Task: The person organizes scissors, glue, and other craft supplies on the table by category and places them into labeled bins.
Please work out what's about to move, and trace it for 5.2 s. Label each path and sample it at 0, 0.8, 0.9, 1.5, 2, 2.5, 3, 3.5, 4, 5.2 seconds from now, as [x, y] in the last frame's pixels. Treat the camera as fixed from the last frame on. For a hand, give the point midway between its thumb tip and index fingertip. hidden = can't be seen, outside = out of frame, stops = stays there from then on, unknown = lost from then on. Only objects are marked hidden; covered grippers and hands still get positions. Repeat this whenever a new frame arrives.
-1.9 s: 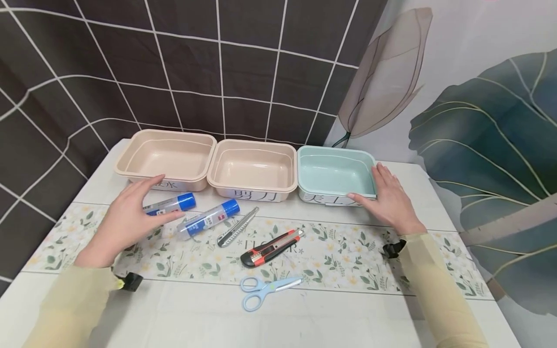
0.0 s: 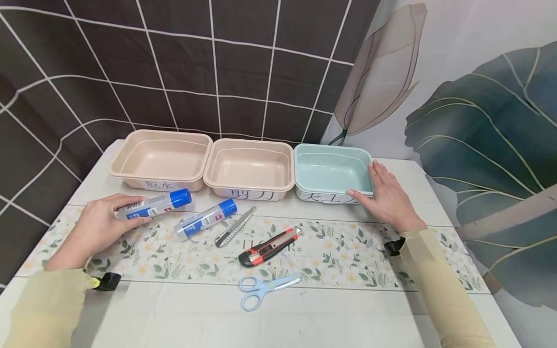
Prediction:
clear glue bottle with blue cap: [153, 206] [153, 158] [158, 155] [175, 161] stops
left hand: [146, 210] [145, 163] [150, 158] [170, 164] [167, 155] [176, 154] [194, 172] [209, 198] [213, 215] [201, 220]

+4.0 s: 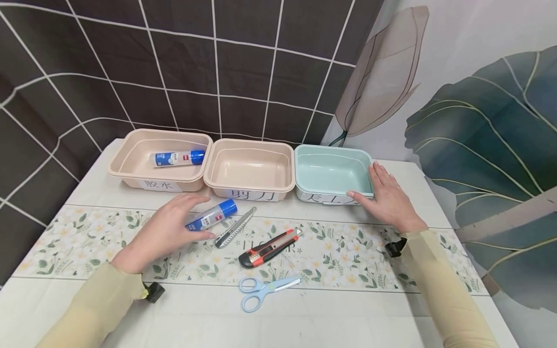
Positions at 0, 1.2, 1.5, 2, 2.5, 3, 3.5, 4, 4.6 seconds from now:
clear glue bottle with blue cap: [207, 218] [205, 215] [206, 214] [203, 215] [185, 194] [167, 169] [163, 156] [171, 165] [173, 171]
left hand: [213, 216] [202, 221] [202, 221] [200, 218] [182, 198] [161, 173] [159, 159] [164, 164] [164, 157]

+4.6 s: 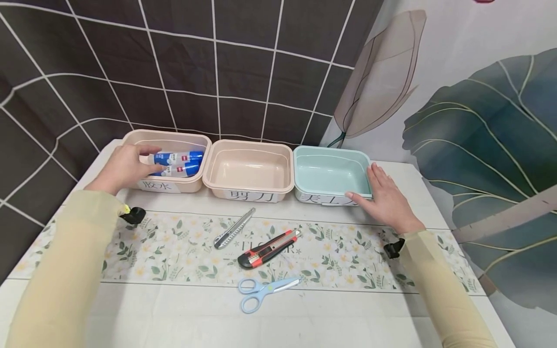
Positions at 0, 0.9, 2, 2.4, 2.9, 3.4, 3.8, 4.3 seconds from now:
left hand: [163, 157] [181, 158] [242, 206] [260, 234] [269, 264] [275, 287] [271, 292] [261, 289]

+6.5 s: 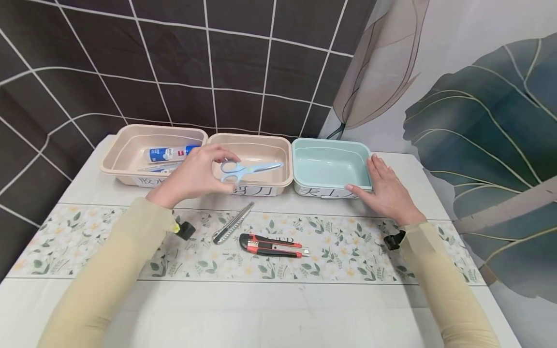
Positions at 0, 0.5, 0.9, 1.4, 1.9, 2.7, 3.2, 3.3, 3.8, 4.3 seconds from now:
light blue scissors: [246, 171] [246, 161] [249, 158] [247, 171] stops
left hand: [239, 174] [240, 163] [244, 161] [245, 155] [244, 156] [257, 185] [260, 207] [261, 213] [264, 242] [266, 250]

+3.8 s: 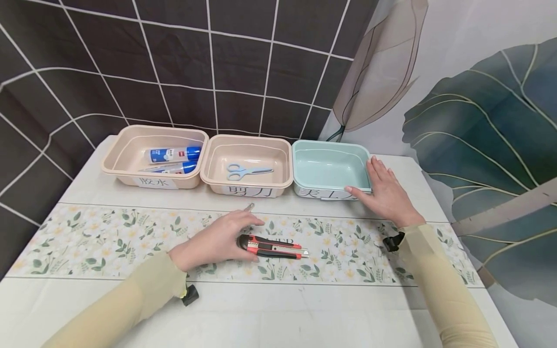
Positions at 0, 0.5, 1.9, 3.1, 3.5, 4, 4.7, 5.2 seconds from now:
red and black utility knife: [272, 247] [272, 248] [276, 246] [317, 181] [331, 165] stops
left hand: [264, 242] [266, 251] [271, 248] [312, 183] [326, 168] [332, 158] [320, 149] [295, 159]

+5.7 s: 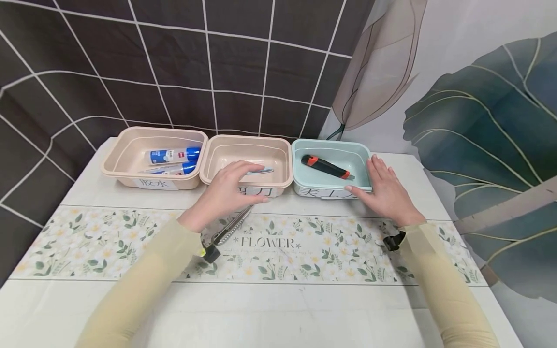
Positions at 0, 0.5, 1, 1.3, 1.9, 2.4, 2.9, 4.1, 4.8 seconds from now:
slim silver utility knife: [233, 224] [233, 224] [233, 224] [233, 224] [236, 224] [239, 225] [248, 221] [294, 200] [325, 163]
left hand: [269, 184] [245, 211] [238, 227] [237, 228] [238, 229] [238, 228] [246, 222] [292, 202] [324, 166]

